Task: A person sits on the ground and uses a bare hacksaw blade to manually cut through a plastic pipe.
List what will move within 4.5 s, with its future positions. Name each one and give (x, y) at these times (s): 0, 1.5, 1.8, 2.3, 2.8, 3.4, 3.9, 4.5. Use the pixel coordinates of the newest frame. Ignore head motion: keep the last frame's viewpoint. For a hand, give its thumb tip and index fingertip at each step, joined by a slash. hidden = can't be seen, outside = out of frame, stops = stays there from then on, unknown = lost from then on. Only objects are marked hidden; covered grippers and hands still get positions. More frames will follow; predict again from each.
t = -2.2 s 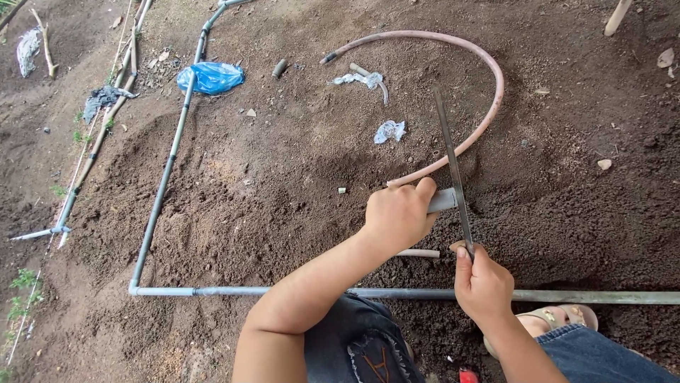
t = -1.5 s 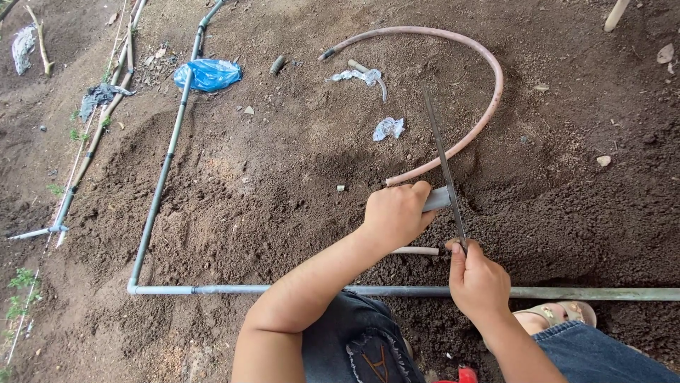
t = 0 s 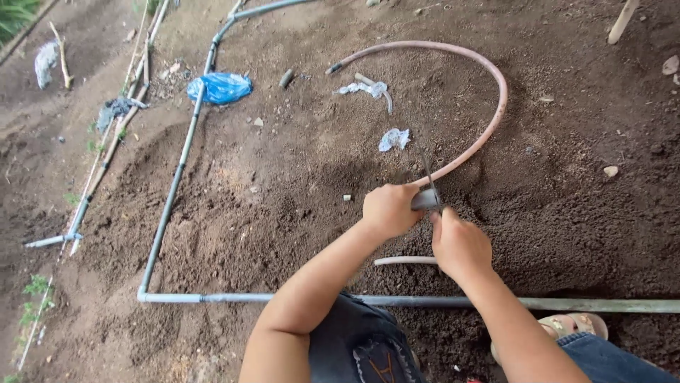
short grey plastic pipe: (424, 199) (416, 198) (381, 172) (404, 195) (403, 196) (395, 186) (394, 189) (415, 203)
hacksaw blade with taped end: (428, 173) (422, 190) (409, 201) (413, 193) (411, 196) (410, 206) (411, 206) (413, 181)
left hand: (419, 207)/(415, 194) (412, 214)/(409, 205) (383, 183)/(378, 171) (404, 207)/(398, 201) (402, 207)/(397, 202) (395, 198)/(390, 198) (396, 192)/(386, 198) (408, 213)/(402, 213)
right hand: (437, 211)/(440, 227) (427, 213)/(429, 220) (425, 231)/(427, 241) (421, 218)/(423, 233) (414, 216)/(420, 229) (418, 233)/(423, 247) (422, 238)/(424, 248) (427, 231)/(430, 237)

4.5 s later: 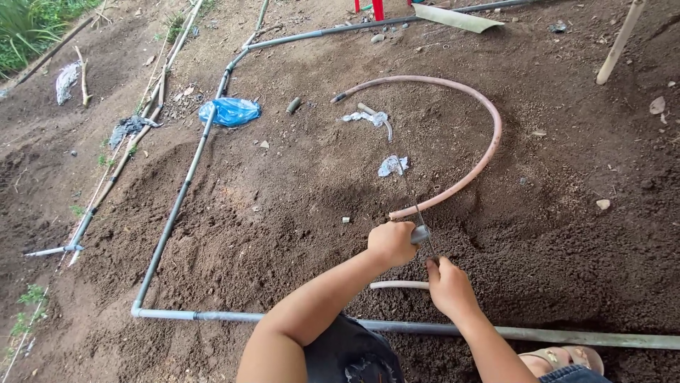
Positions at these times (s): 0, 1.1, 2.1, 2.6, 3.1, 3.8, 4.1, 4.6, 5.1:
short grey plastic pipe: (419, 234) (412, 230) (386, 222) (371, 227) (364, 230) (391, 215) (391, 216) (415, 237) (420, 242)
hacksaw blade with taped end: (418, 213) (420, 232) (403, 255) (400, 253) (395, 248) (413, 199) (408, 202) (440, 219) (449, 221)
left hand: (412, 244)/(406, 243) (414, 239)/(400, 240) (393, 232)/(381, 233) (378, 239)/(368, 233) (374, 242)/(365, 236) (419, 222)/(409, 218) (418, 221)/(410, 225) (442, 252)/(433, 247) (444, 262)/(439, 254)
right hand: (430, 263)/(433, 269) (529, 319)/(532, 327) (497, 295)/(490, 300) (429, 284)/(437, 280) (429, 278)/(430, 279) (455, 280)/(456, 276) (447, 286)/(448, 281) (449, 269)/(446, 266) (450, 284)/(452, 279)

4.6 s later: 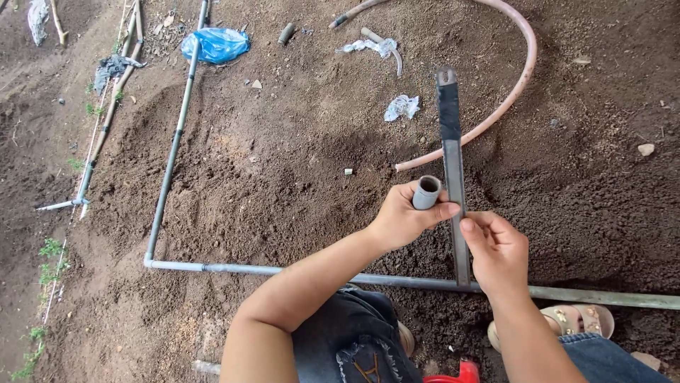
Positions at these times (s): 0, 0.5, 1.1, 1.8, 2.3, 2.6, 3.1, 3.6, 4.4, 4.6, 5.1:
short grey plastic pipe: (426, 193) (431, 198) (432, 199) (457, 229) (456, 238) (454, 243) (454, 247) (453, 244) (445, 231) (446, 230) (436, 230)
hacksaw blade with taped end: (454, 179) (465, 182) (466, 184) (519, 223) (525, 237) (523, 251) (524, 259) (523, 258) (499, 223) (490, 218) (463, 190)
left hand: (457, 209)/(447, 204) (458, 221)/(453, 212) (459, 224)/(454, 216) (471, 249)/(469, 242) (470, 263)/(467, 254) (467, 275)/(470, 263) (464, 284)/(469, 271) (465, 277)/(468, 265) (441, 222)/(439, 215) (439, 211)/(437, 206) (415, 209)/(419, 213)
right hand: (464, 225)/(461, 221) (465, 243)/(467, 236) (466, 254)/(469, 245) (569, 194)/(579, 179) (563, 217)/(564, 191) (563, 229)/(561, 197) (586, 222)/(569, 194) (575, 230)/(573, 189) (555, 232)/(565, 216) (550, 235)/(562, 221) (488, 236)/(486, 229)

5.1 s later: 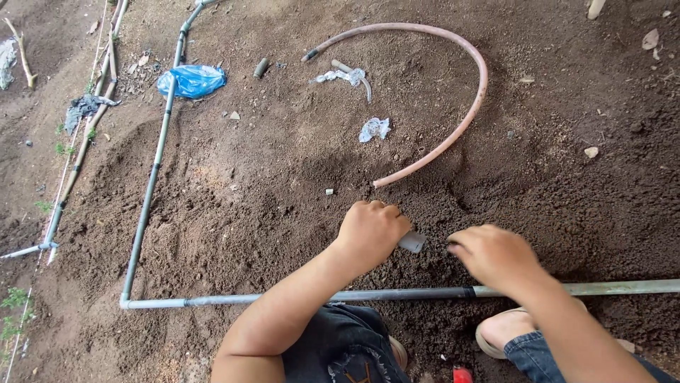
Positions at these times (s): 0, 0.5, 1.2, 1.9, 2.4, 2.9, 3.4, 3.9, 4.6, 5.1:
short grey plastic pipe: (410, 242) (388, 204) (389, 197) (400, 212) (395, 209) (390, 209) (394, 205) (399, 207) (408, 211) (410, 214)
hacksaw blade with taped end: (430, 201) (414, 185) (397, 185) (388, 175) (391, 185) (391, 193) (396, 194) (403, 198) (398, 176) (396, 184)
left hand: (389, 222)/(393, 226) (391, 216)/(382, 200) (385, 212)/(375, 216) (397, 228)/(388, 224) (396, 225)/(383, 223) (393, 228)/(382, 225) (391, 222)/(385, 224) (395, 218)/(384, 222) (404, 227)/(395, 228) (400, 232)/(395, 236)
right hand: (458, 244)/(456, 238) (450, 237)/(446, 255) (442, 250)/(439, 245) (415, 222)/(418, 229) (410, 224)/(416, 232) (407, 222)/(411, 230) (411, 220)/(415, 227) (421, 225)/(424, 232) (425, 232)/(431, 239) (424, 231)/(428, 240)

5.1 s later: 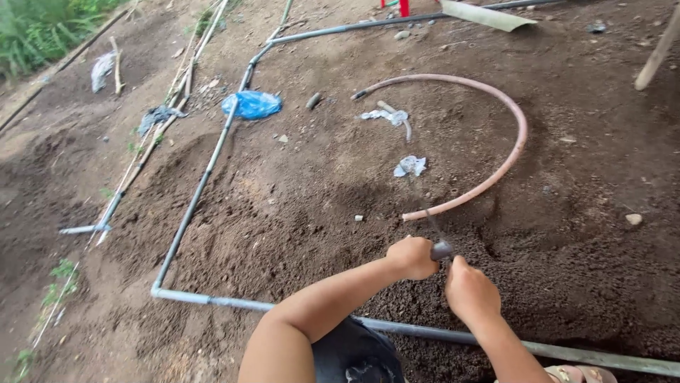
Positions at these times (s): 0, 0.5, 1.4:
short grey plastic pipe: (440, 250) (444, 253) (461, 239)
hacksaw blade with taped end: (429, 218) (437, 217) (462, 191)
left hand: (428, 266)/(422, 269) (428, 264)/(427, 271) (445, 250)/(447, 255)
right hand: (452, 270)/(455, 280) (450, 268)/(460, 280) (480, 250)/(487, 260)

